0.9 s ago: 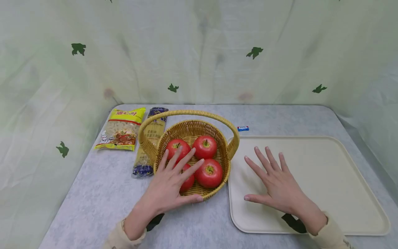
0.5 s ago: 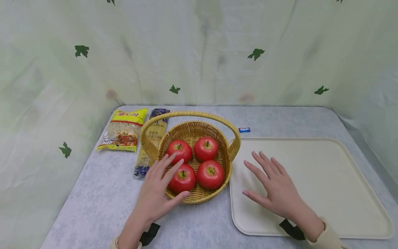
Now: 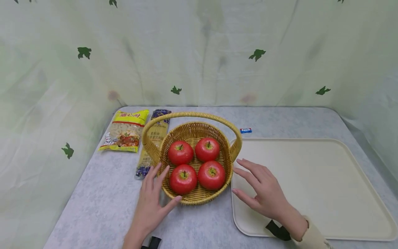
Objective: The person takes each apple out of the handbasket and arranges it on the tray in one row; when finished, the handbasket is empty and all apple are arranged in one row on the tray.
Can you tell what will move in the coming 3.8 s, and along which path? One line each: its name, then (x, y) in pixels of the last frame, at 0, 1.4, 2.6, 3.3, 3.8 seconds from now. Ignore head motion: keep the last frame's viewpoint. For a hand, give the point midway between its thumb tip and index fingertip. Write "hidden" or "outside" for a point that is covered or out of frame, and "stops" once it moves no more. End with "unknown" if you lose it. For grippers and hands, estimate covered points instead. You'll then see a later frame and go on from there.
right hand: (228, 180) (198, 178) (197, 175) stops

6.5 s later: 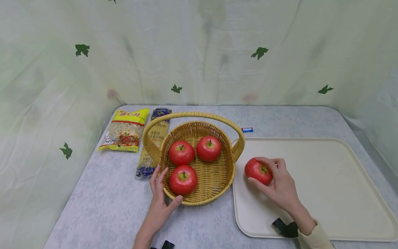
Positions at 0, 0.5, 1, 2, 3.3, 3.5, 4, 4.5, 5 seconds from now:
right hand: (247, 170) (246, 171) (244, 172) (245, 173) (203, 174) (191, 175) (176, 179) (173, 179) (172, 180)

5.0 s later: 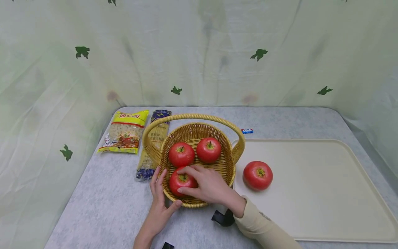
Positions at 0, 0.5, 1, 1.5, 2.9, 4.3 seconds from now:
red apple: (183, 181) (183, 182) (186, 182) (192, 180) (195, 178) (216, 174)
right hand: (172, 182) (171, 182) (175, 181) (179, 178) (183, 176) (206, 174)

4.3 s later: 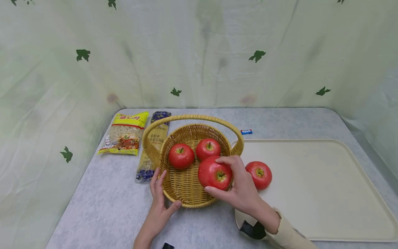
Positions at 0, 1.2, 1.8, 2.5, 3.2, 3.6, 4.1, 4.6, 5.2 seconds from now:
red apple: (215, 174) (274, 164) (291, 166) (293, 170) (288, 176) stops
right hand: (205, 174) (268, 164) (285, 165) (287, 167) (279, 171) (279, 172) (279, 169) (279, 167) (282, 168)

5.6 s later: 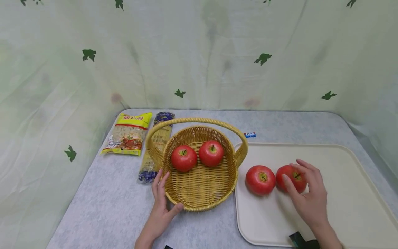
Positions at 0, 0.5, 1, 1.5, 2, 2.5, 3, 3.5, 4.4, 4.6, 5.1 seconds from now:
red apple: (211, 154) (211, 154) (211, 154) (211, 154) (211, 153) (211, 157) (210, 159) (210, 161) (206, 165) (206, 166) (213, 171)
right hand: (280, 171) (229, 178) (197, 165) (194, 157) (196, 155) (197, 157) (195, 158) (195, 162) (192, 164) (192, 164) (201, 172)

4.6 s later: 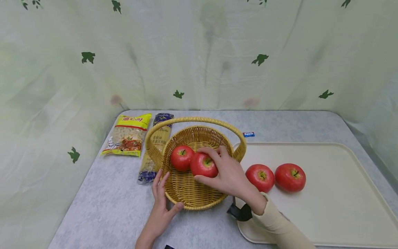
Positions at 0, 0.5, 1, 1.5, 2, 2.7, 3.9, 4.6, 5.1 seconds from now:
red apple: (205, 165) (211, 170) (234, 174) (270, 168) (302, 162) (325, 166) (321, 176) stops
right hand: (191, 164) (200, 171) (227, 176) (266, 168) (298, 160) (321, 161) (314, 170) stops

